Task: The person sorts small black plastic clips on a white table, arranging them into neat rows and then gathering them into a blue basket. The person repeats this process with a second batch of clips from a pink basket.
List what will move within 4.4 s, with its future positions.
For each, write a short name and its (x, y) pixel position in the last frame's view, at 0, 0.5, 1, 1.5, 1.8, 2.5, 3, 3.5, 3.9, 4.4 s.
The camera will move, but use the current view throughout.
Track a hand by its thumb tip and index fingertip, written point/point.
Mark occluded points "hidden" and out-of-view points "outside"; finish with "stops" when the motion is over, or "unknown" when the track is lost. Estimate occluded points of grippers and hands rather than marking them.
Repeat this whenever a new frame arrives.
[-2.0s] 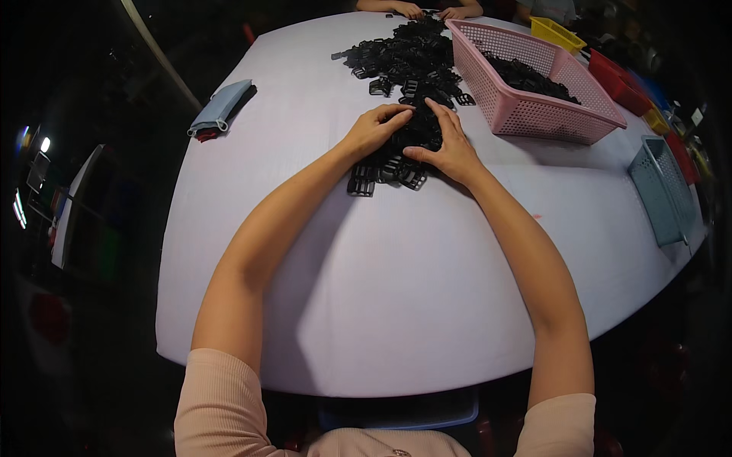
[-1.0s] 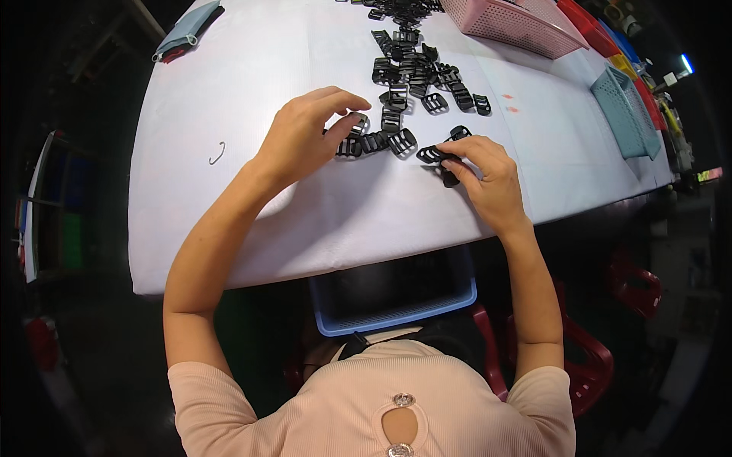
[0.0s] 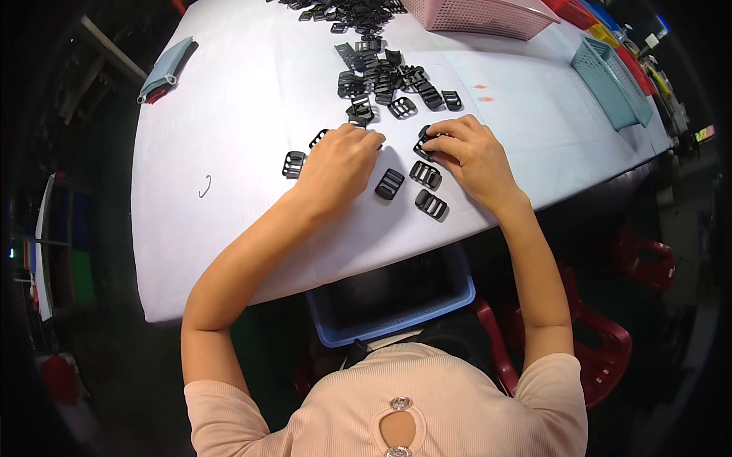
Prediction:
black plastic clip: (426, 149) (456, 191) stops
black plastic clip: (374, 178) (363, 208) stops
black plastic clip: (429, 134) (438, 147) (438, 147) (436, 145) (442, 151) (437, 158) stops
black plastic clip: hidden (357, 132) (357, 132) (377, 165) (378, 171) stops
black plastic clip: hidden (360, 111) (360, 111) (360, 111) (360, 111) (379, 148) stops
black plastic clip: (401, 107) (401, 107) (401, 107) (401, 107) (401, 107) (423, 125) hidden hidden hidden hidden
black plastic clip: hidden hidden hidden hidden hidden hidden hidden (297, 166) (297, 157) (304, 193)
left hand: (377, 155)/(378, 141) (367, 200)/(370, 181) (339, 122)/(342, 107) (379, 166)/(377, 141) (362, 109)/(365, 92) (378, 151)/(381, 140) (350, 126)/(352, 114) (290, 162)/(289, 145) (295, 167)/(296, 150) (297, 176)/(301, 161)
right hand: (438, 156)/(432, 146) (462, 168)/(461, 162) (418, 176)/(419, 168) (439, 160)/(437, 147) (445, 147)/(438, 145) (428, 121)/(428, 118) (363, 120)/(360, 108) (366, 131)/(361, 115) (362, 136)/(353, 112) (328, 138)/(328, 134)

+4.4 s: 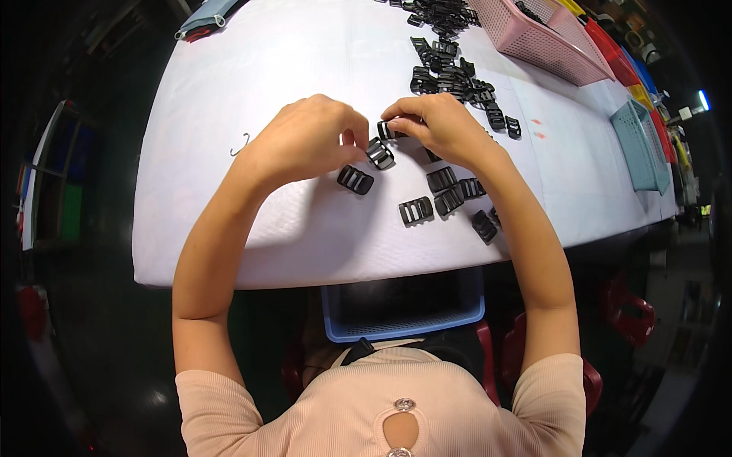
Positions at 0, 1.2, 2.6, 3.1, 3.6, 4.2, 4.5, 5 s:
black plastic clip: (380, 153) (393, 167) hidden hidden hidden hidden hidden hidden
black plastic clip: (390, 129) (416, 140) hidden hidden hidden hidden hidden hidden
black plastic clip: hidden hidden hidden (385, 131) (377, 182) stops
black plastic clip: hidden hidden hidden (445, 157) (431, 193) (433, 204) stops
black plastic clip: hidden hidden hidden hidden hidden (411, 137) (412, 137) (407, 156)
left hand: (353, 160)/(360, 145) (374, 118)/(381, 113) (374, 82)/(375, 71) (380, 146)/(396, 125) (389, 123)/(400, 111) (353, 118)/(342, 120) (403, 138)/(418, 122) (411, 131)/(412, 118)
right hand: (390, 128)/(388, 124) (455, 129)/(434, 120) (493, 118)/(487, 103) (462, 158)/(455, 144) (421, 208)/(420, 190) (430, 135)/(425, 117) (444, 141)/(439, 134) (445, 115)/(448, 105)

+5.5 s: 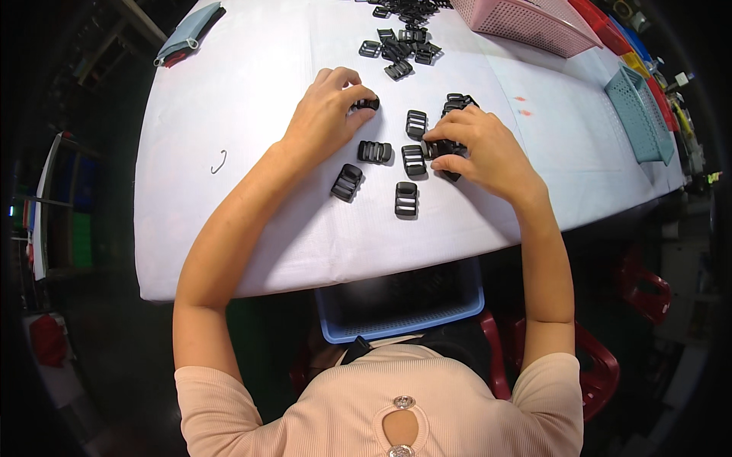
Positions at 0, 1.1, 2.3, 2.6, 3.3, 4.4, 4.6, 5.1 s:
black plastic clip: (440, 149) (438, 212) (438, 212) (438, 212) (438, 212) (439, 209) hidden hidden
black plastic clip: (452, 171) (457, 162) (443, 178) (443, 178) (443, 178) (441, 183) hidden hidden
black plastic clip: hidden hidden (460, 111) (443, 100) (405, 103) hidden hidden hidden
black plastic clip: hidden hidden hidden (467, 115) (439, 105) hidden hidden hidden
left hand: (365, 107)/(372, 94) (438, 119)/(448, 105) (446, 125)/(445, 111) (438, 110)/(445, 95) (314, 98)/(319, 85) (404, 220)/(400, 97) (402, 287)/(414, 168) (370, 114)/(348, 53)
right hand: (439, 159)/(435, 140) (463, 155)/(464, 147) (468, 125)/(467, 101) (467, 126)/(462, 102) (453, 158)/(456, 149) (404, 139)/(400, 102) (422, 218)/(412, 162) (449, 73)/(447, 50)

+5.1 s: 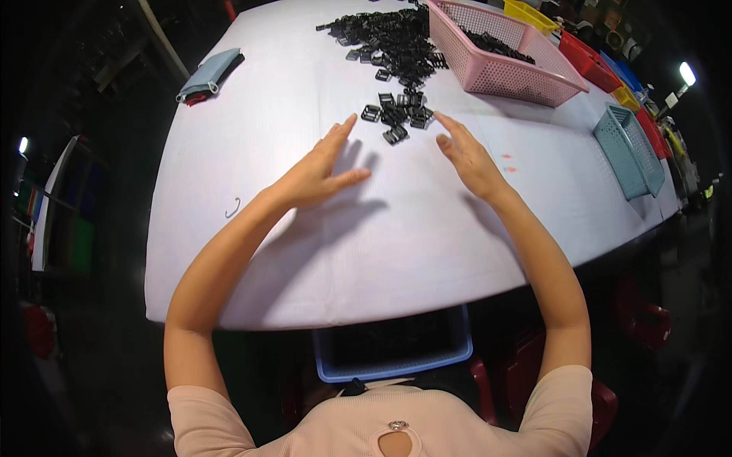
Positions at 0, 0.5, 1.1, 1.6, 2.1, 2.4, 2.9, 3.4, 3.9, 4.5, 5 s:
black plastic clip: hidden hidden hidden hidden (398, 239) (403, 266) (403, 266) (403, 266) (403, 266) (403, 273) hidden
black plastic clip: hidden hidden hidden hidden (371, 236) (353, 248) (357, 248) (357, 248) (353, 252) hidden hidden
black plastic clip: hidden hidden hidden hidden (386, 210) (386, 210) (381, 225) (378, 236) (378, 236) hidden hidden
black plastic clip: hidden hidden hidden hidden (350, 197) (350, 197) (353, 194) (351, 207) (351, 207) (370, 226) hidden
left hand: (367, 178)/(350, 119) (367, 60)/(341, 47) (363, 93)/(377, 108) (363, 216)/(369, 211) (352, 236)/(354, 225) (347, 236)/(346, 228) (342, 201)/(350, 186) (326, 201)/(326, 187) (340, 251)/(353, 241) (335, 280)/(361, 223) (391, 197)/(402, 178)
right hand: (437, 139)/(438, 115) (427, 47)/(433, 47) (397, 98)/(382, 114) (455, 230)/(450, 218) (404, 260)/(406, 241) (403, 255)/(403, 242) (382, 214)/(381, 209) (411, 214)/(409, 200) (461, 224)/(457, 210) (388, 252)/(390, 227) (427, 210)/(426, 199)

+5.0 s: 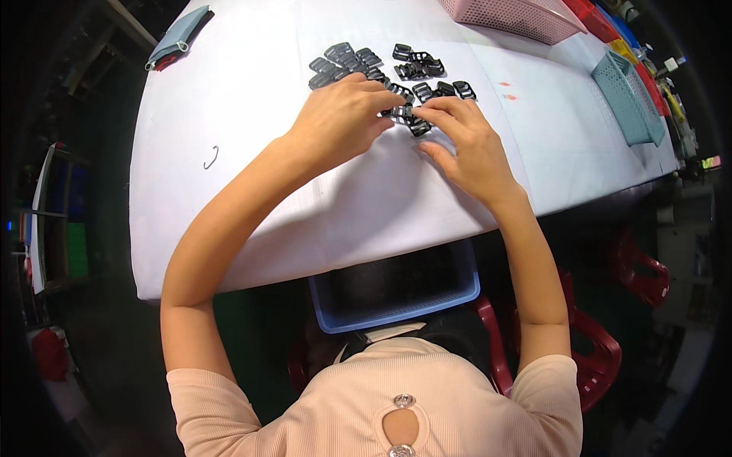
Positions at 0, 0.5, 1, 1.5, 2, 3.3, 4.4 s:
black plastic clip: (419, 125) (432, 178) stops
black plastic clip: hidden (435, 112) (465, 159) stops
black plastic clip: hidden hidden hidden (458, 121) (462, 120) (456, 141) (456, 141)
black plastic clip: hidden hidden hidden (443, 112) (447, 113) (436, 126) (436, 126)
left hand: (385, 122)/(396, 102) (389, 127)/(401, 114) (393, 143)/(400, 124) (404, 149)/(409, 129) (441, 123)/(455, 100) (390, 81)/(388, 61) (401, 60)/(396, 48)
right hand: (427, 135)/(425, 123) (441, 139)/(439, 128) (454, 128)/(451, 123) (465, 108)/(468, 99) (464, 130)/(463, 115) (441, 81)/(439, 60) (435, 78)/(432, 68)

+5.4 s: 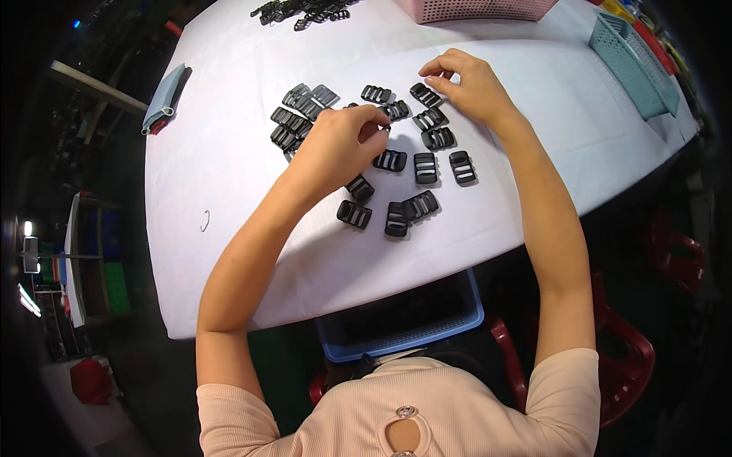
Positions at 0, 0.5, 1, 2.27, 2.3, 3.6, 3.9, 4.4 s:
black plastic clip: (381, 134) (383, 149) (383, 149) hidden hidden hidden hidden hidden
left hand: (382, 140)/(382, 128) (300, 129)/(305, 113) (342, 162)/(344, 148) (278, 156)/(284, 131) (277, 148)/(281, 122) (311, 197)/(319, 189) (281, 186)/(287, 162) (280, 173)/(282, 154)
right hand: (431, 81)/(426, 74) (388, 110)/(376, 101) (397, 94)/(387, 85) (322, 163)/(312, 152) (315, 149)/(306, 136) (387, 173)/(373, 161) (345, 166)/(334, 155) (353, 142)/(350, 126)

